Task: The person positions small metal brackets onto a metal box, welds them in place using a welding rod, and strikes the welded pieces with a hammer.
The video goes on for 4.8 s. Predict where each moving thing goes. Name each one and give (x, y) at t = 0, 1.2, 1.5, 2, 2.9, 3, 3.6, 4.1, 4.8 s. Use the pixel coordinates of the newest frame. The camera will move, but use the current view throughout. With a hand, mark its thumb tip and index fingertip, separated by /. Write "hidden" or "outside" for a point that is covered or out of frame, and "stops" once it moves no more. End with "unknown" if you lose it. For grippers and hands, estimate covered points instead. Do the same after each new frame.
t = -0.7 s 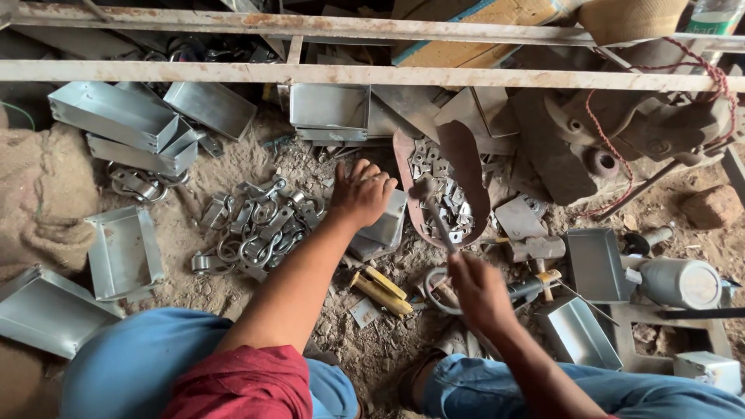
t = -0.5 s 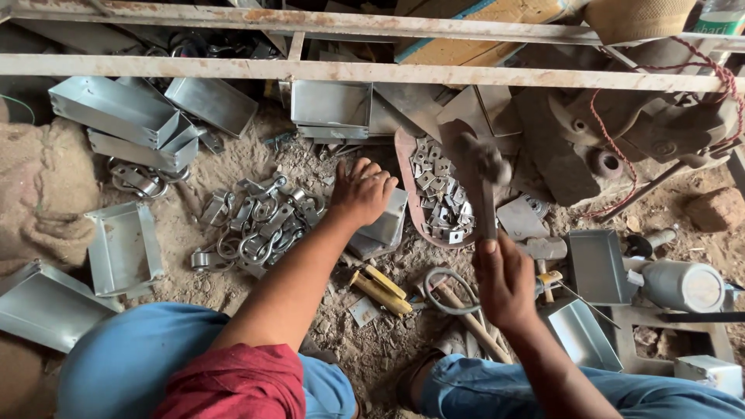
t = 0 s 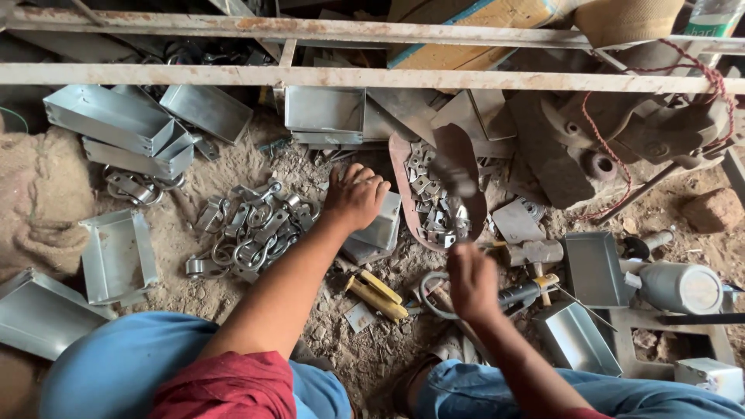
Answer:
small metal hammer: (460, 209) (450, 207) (435, 217) (458, 198) (437, 221) (443, 219) (426, 213) (440, 218) (435, 221)
rectangular sheet-metal box: (369, 214) (365, 205) (363, 204) (364, 208) (362, 211) (363, 212) (364, 216) (364, 213) (352, 193)
left hand: (382, 185)/(377, 185) (378, 178)/(372, 178) (377, 178)/(372, 178) (378, 180)/(372, 180) (379, 184)/(374, 186) (377, 187)/(374, 190) (379, 190)/(377, 191) (382, 196)/(379, 187) (364, 219)/(359, 224)
right hand: (454, 242)/(449, 272) (459, 241)/(455, 262) (445, 255)/(441, 279) (467, 246)/(459, 273) (447, 255)/(449, 283) (452, 251)/(454, 280) (437, 246)/(434, 271) (445, 249)/(447, 278) (439, 250)/(442, 277)

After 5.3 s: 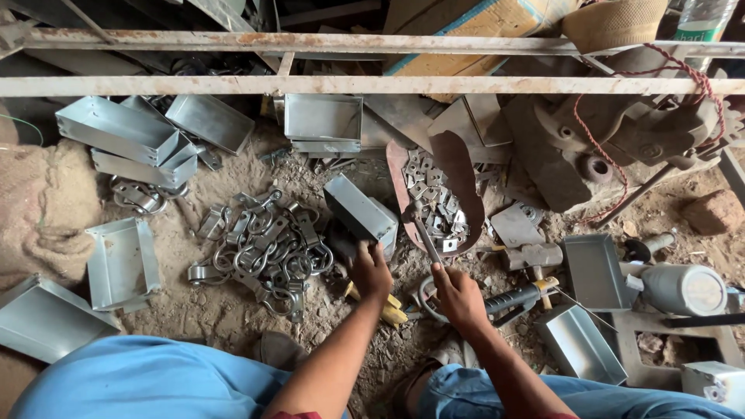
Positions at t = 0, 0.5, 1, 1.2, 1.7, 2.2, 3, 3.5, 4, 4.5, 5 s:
small metal hammer: (425, 237) (419, 243) (423, 247) (452, 224) (430, 242) (418, 248) (418, 253) (417, 248) (434, 240) (438, 239) (441, 230)
rectangular sheet-metal box: (360, 213) (365, 220) (367, 219) (366, 221) (366, 223) (365, 223) (365, 225) (361, 226) (360, 222) (356, 227) (360, 228)
left hand: (379, 244)/(377, 245) (372, 194)/(367, 186) (374, 200)/(368, 196) (373, 200)/(366, 196) (373, 201)/(365, 196) (362, 201)/(350, 201) (362, 201)/(351, 199) (365, 201)/(350, 189) (355, 198)/(371, 197) (368, 244)/(356, 241) (379, 205)/(360, 215)
right hand: (437, 267)/(438, 292) (432, 269)/(434, 295) (434, 268)/(436, 291) (461, 258)/(454, 286) (440, 264)/(438, 292) (433, 269)/(435, 298) (433, 275)/(434, 300) (432, 273)/(433, 292) (444, 265)/(442, 292) (446, 263)/(442, 287) (453, 264)/(445, 287)

